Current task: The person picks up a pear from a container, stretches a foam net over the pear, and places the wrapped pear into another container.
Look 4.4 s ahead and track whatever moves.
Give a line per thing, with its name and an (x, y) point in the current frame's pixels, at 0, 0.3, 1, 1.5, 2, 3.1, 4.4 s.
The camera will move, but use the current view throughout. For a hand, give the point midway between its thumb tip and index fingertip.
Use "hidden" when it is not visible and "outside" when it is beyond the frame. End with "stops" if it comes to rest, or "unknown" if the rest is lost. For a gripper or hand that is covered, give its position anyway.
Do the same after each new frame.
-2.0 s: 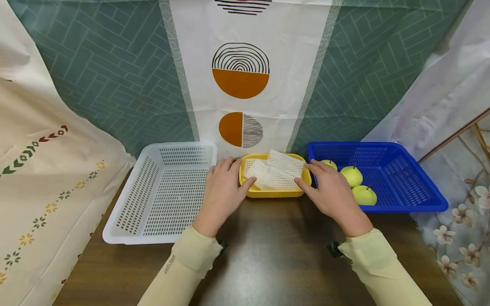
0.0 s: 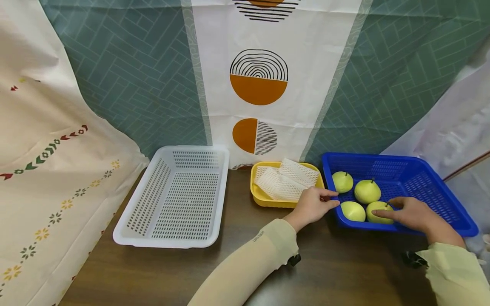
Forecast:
yellow-green pear: (379, 212) (379, 212) (378, 212) (380, 211) (389, 207) (377, 184) (313, 193)
left hand: (338, 199) (338, 199) (337, 200) (337, 200) (338, 199) (337, 199) (306, 193)
right hand: (383, 207) (379, 210) (377, 212) (378, 210) (388, 205) (378, 182) (309, 191)

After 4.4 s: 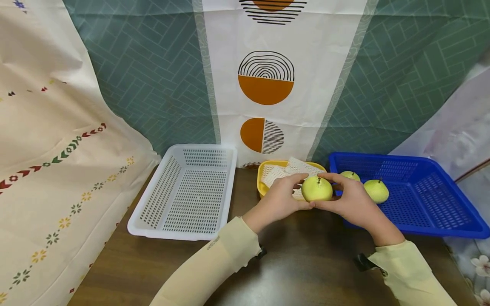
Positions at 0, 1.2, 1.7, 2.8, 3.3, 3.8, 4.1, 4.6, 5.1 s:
yellow-green pear: (317, 190) (294, 216) (293, 226) (291, 228) stops
left hand: (311, 190) (291, 220) (289, 228) (287, 231) (285, 231) (278, 202) (271, 179) (266, 185) (263, 189)
right hand: (314, 188) (291, 218) (290, 226) (288, 228) (286, 228) (294, 225) (302, 206) (300, 187) (296, 187)

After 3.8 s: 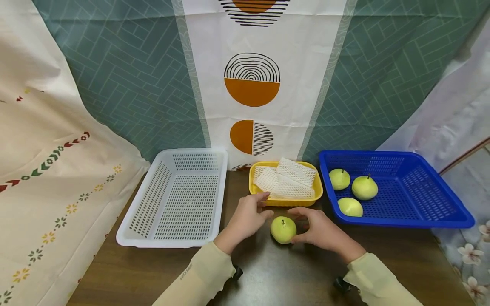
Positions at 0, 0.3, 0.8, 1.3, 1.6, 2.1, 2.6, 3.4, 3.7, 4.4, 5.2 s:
white foam net: (289, 188) (289, 188) (289, 188) (289, 188) (289, 188) (285, 186) (285, 186) (285, 182) (286, 179) (284, 171) (269, 176)
left hand: (270, 203) (262, 181) (258, 187) (255, 191) (255, 193) (255, 193) (254, 193) (255, 193) (255, 193) (265, 185) (267, 176)
right hand: (287, 225) (294, 206) (291, 187) (288, 187) (287, 190) (286, 189) (287, 188) (288, 181) (288, 179) (288, 167) (280, 180)

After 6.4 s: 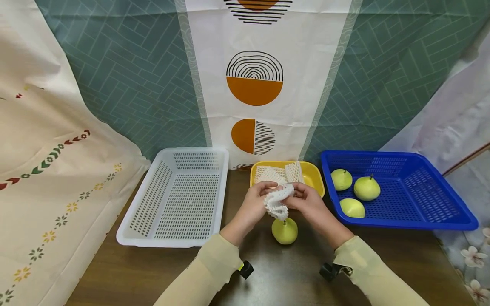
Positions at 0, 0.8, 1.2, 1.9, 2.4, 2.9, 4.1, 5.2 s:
white foam net: (279, 201) (278, 196) (275, 196) (281, 212) (284, 221) (284, 225) (284, 219) (280, 221)
left hand: (278, 187) (274, 189) (275, 188) (278, 205) (275, 217) (272, 219) (282, 231) (276, 226)
right hand: (280, 194) (286, 190) (290, 191) (293, 210) (295, 221) (295, 223) (280, 228) (282, 221)

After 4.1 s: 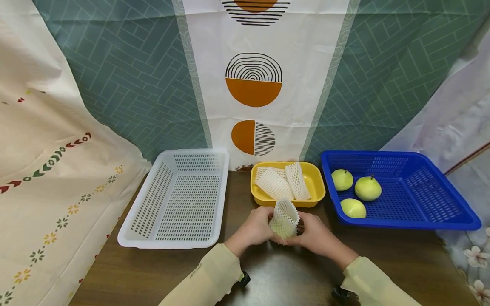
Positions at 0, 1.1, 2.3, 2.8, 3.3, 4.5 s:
yellow-green pear: (283, 226) (280, 226) (279, 225) (280, 226) (282, 217) (283, 190)
white foam net: (284, 220) (281, 221) (279, 222) (280, 222) (282, 213) (284, 184)
left hand: (282, 232) (277, 227) (279, 231) (278, 231) (278, 216) (275, 194)
right hand: (281, 229) (283, 222) (282, 224) (280, 227) (282, 219) (285, 195)

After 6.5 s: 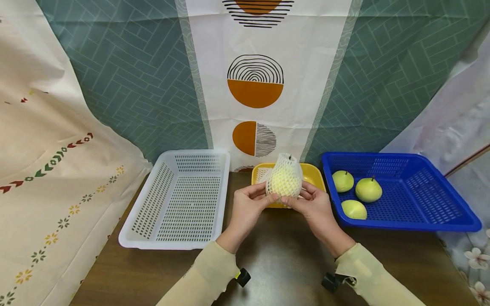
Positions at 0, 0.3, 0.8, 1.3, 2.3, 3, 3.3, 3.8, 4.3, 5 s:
yellow-green pear: (285, 182) (285, 181) (279, 181) (283, 181) (280, 180) (272, 184) (268, 184) (251, 178) (231, 165) (211, 158)
white foam net: (285, 178) (285, 178) (280, 177) (283, 179) (280, 179) (271, 182) (266, 182) (250, 176) (229, 161) (208, 155)
left hand: (272, 188) (273, 186) (267, 182) (267, 181) (266, 177) (274, 187) (271, 186) (251, 177) (232, 163) (211, 159)
right hand: (286, 188) (287, 187) (287, 185) (290, 185) (287, 183) (278, 189) (273, 189) (263, 186) (245, 191) (217, 207)

